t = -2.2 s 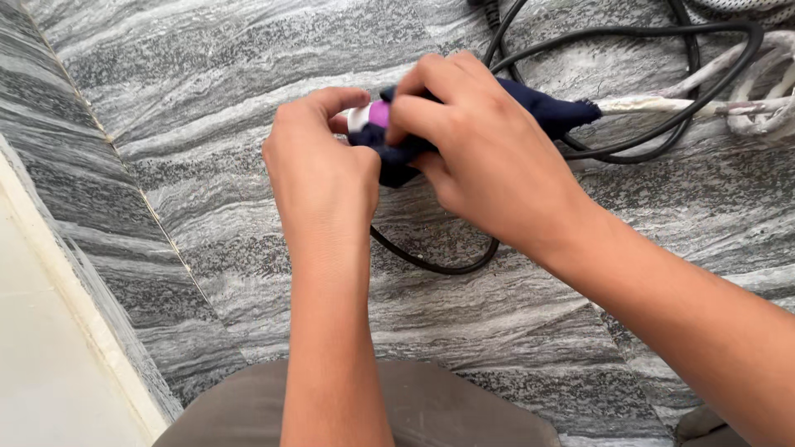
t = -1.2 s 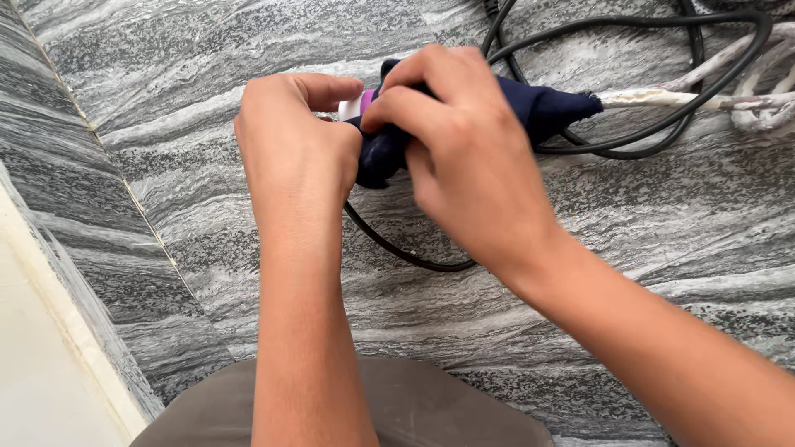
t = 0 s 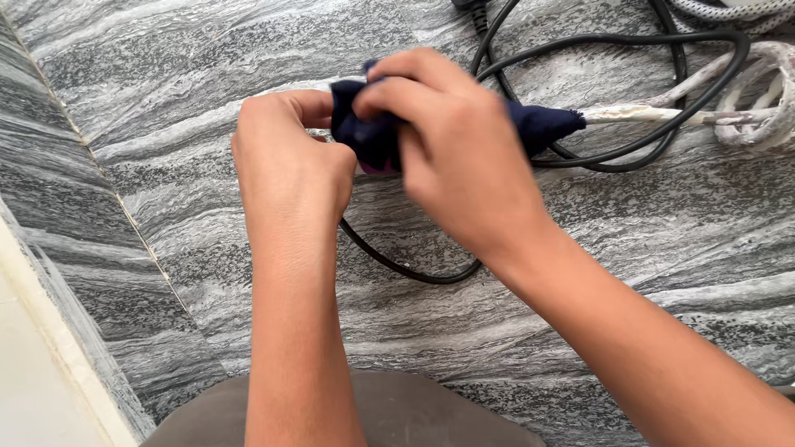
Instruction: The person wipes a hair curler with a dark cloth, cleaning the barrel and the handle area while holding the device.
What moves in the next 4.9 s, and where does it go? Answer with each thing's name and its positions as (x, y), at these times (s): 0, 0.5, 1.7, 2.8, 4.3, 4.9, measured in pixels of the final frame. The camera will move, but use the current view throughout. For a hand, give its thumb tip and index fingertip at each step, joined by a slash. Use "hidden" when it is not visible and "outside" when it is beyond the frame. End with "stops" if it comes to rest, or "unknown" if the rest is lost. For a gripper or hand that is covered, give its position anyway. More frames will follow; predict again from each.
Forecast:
purple-handled heating rod with black cord: (596, 115) (593, 114) (584, 118) (579, 118) stops
dark navy cloth: (466, 124) (454, 120) (445, 118) (469, 104) (475, 109) (444, 103)
left hand: (335, 161)/(346, 108) (338, 152)/(347, 103) (347, 140)/(342, 105) (344, 136)/(339, 114) (338, 144)/(337, 109) (339, 153)/(339, 110)
right hand: (399, 125)/(371, 107) (424, 118)/(401, 110) (424, 123)/(394, 104) (369, 146)/(351, 99) (385, 92)/(370, 74) (433, 84)/(397, 63)

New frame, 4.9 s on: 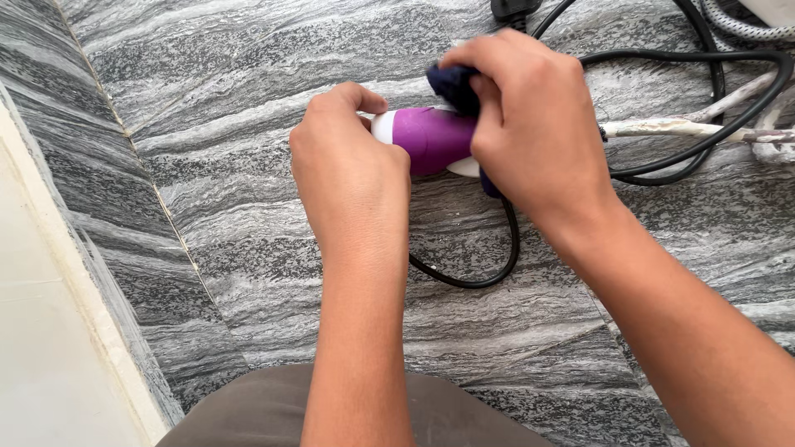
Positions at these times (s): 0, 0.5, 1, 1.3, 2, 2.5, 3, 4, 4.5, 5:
purple-handled heating rod with black cord: (616, 128) (618, 128) (613, 128) (630, 124) (631, 128) (621, 131) (619, 126) (616, 131) (634, 122) (626, 120)
dark navy cloth: (484, 106) (495, 122) (509, 100) (486, 102) (484, 90) (484, 118) (520, 117) (483, 106) (503, 122) (525, 117)
left hand: (375, 151)/(377, 109) (375, 145)/(377, 107) (379, 140)/(379, 106) (373, 141)/(377, 103) (374, 139)/(379, 103) (378, 144)/(381, 104) (382, 128)/(383, 103) (386, 124)/(384, 100) (384, 126)/(383, 91) (398, 133)/(398, 133)
right hand: (475, 86)/(440, 64) (461, 112)/(452, 82) (445, 161)/(408, 109) (485, 104)/(450, 73) (451, 95)/(432, 67) (472, 125)/(451, 94) (428, 147)/(402, 91) (419, 101)/(400, 57) (496, 110)/(476, 77) (419, 159)/(403, 111)

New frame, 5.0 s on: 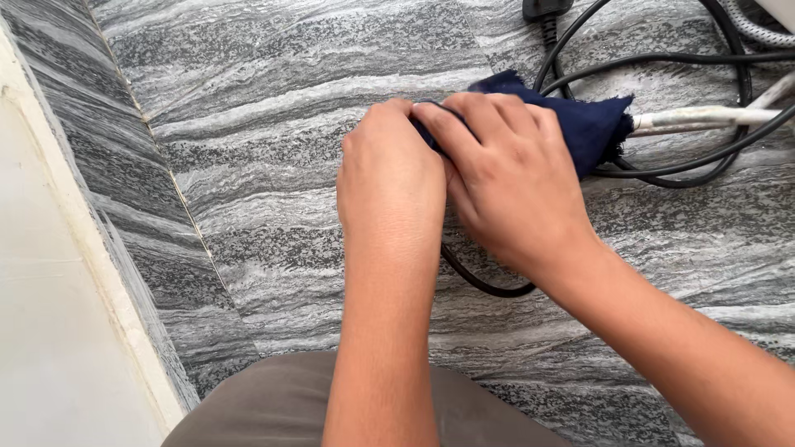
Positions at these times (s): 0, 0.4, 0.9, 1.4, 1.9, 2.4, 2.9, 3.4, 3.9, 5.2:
purple-handled heating rod with black cord: (646, 120) (652, 114) (655, 112) (645, 112) (658, 104) (641, 106) (649, 112) (657, 115) (661, 101) (673, 104)
dark navy cloth: (547, 114) (581, 120) (566, 115) (580, 124) (561, 114) (590, 115) (576, 111) (540, 100) (565, 74) (543, 83)
left hand: (419, 129)/(418, 128) (431, 137)/(423, 143) (428, 137)/(420, 124) (428, 117)/(415, 127) (425, 109)/(420, 128) (430, 104)/(425, 127) (430, 102)/(427, 120) (433, 105)/(429, 124) (428, 95)/(426, 122) (489, 129)/(450, 128)
right hand: (440, 154)/(426, 107) (442, 93)/(467, 115) (462, 168)/(452, 120) (441, 107)/(460, 117) (466, 161)/(455, 107) (449, 71)/(475, 87) (488, 110)/(485, 86) (500, 87)/(511, 69) (535, 36)/(539, 27) (554, 8)/(554, 26)

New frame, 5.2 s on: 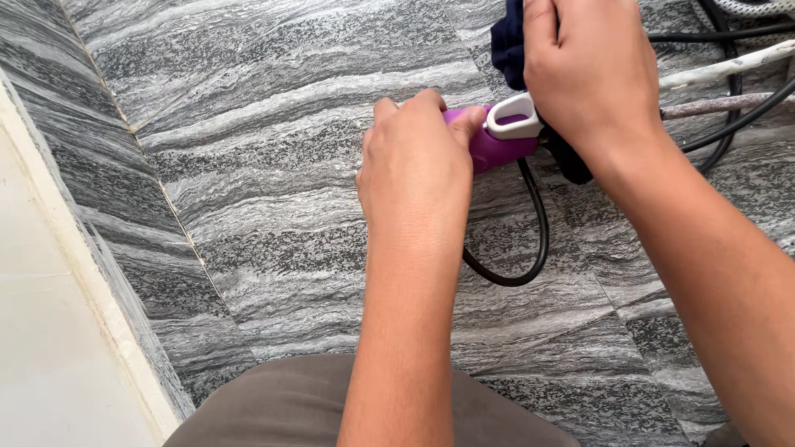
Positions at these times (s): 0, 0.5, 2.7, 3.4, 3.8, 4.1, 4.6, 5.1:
purple-handled heating rod with black cord: (667, 82) hidden (590, 98) (698, 65) (575, 132) (596, 130) (599, 141) (601, 137)
dark navy cloth: (534, 68) (585, 98) (598, 46) (589, 109) (632, 110) (597, 140) (603, 134) (622, 137)
left hand: (482, 118)/(442, 119) (455, 122)/(448, 104) (438, 124)/(443, 107) (441, 125)/(437, 100) (496, 168)/(517, 93) (518, 204)/(534, 129) (521, 212)/(531, 142) (526, 213)/(531, 148)
right hand: outside/(543, 10) (460, 103)/(476, 98) outside/(615, 29) (613, 124)/(596, 103) (634, 124)/(620, 74) (601, 158)/(575, 111) (589, 165)/(572, 122) (607, 149)/(590, 104)

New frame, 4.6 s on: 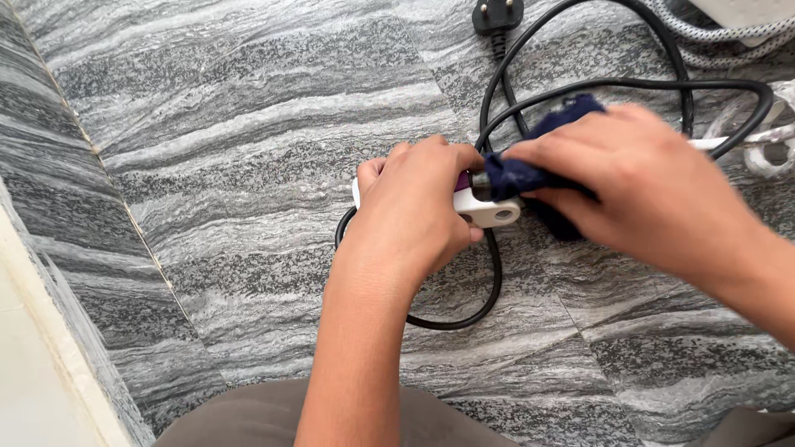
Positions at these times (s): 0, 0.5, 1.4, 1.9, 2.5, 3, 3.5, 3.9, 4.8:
purple-handled heating rod with black cord: (547, 171) (548, 168) (539, 169) (551, 152) (554, 167) (569, 161) (551, 148) (544, 150) (547, 155)
dark navy cloth: (547, 168) (563, 172) (592, 156) (600, 132) (566, 138) (577, 124) (536, 149) (537, 146) (607, 142)
left hand: (475, 240)/(484, 171) (479, 241)/(484, 177) (471, 207)/(482, 164) (498, 194)/(500, 131) (479, 208)/(474, 134) (478, 204)/(482, 132) (452, 189)/(455, 123) (485, 171)/(491, 106) (521, 151)/(517, 136)
right hand: (535, 197)/(517, 156) (551, 182)/(532, 140) (578, 163)/(561, 119) (575, 159)/(569, 95) (559, 166)/(555, 120) (567, 158)/(560, 101) (578, 174)/(538, 119) (587, 167)/(548, 117) (635, 164)/(587, 116)

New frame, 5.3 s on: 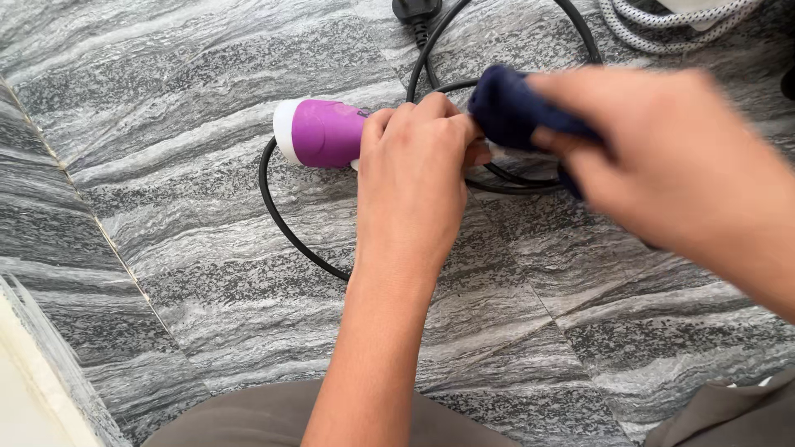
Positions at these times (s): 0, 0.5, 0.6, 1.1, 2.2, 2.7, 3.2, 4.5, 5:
purple-handled heating rod with black cord: (497, 144) (459, 133) (471, 122) (495, 125) (498, 125) (492, 127) (491, 131) (484, 131) (480, 132)
dark navy cloth: (528, 117) (529, 132) (570, 109) (594, 89) (594, 80) (608, 87) (614, 89) (561, 89) (618, 69)
left hand: (467, 145)/(474, 144) (440, 124)/(439, 118) (433, 120)/(432, 114) (468, 133)/(483, 109) (457, 129)/(477, 112) (463, 128)/(475, 117) (459, 130)/(469, 124) (440, 145)/(457, 130) (437, 142)/(453, 131)
right hand: (535, 146)/(526, 109) (551, 141)/(525, 100) (566, 114)/(542, 75) (568, 76)/(572, 40) (565, 62)/(585, 33) (574, 81)/(604, 66) (589, 41)/(612, 27) (558, 62)/(595, 65) (627, 10)/(632, 37)

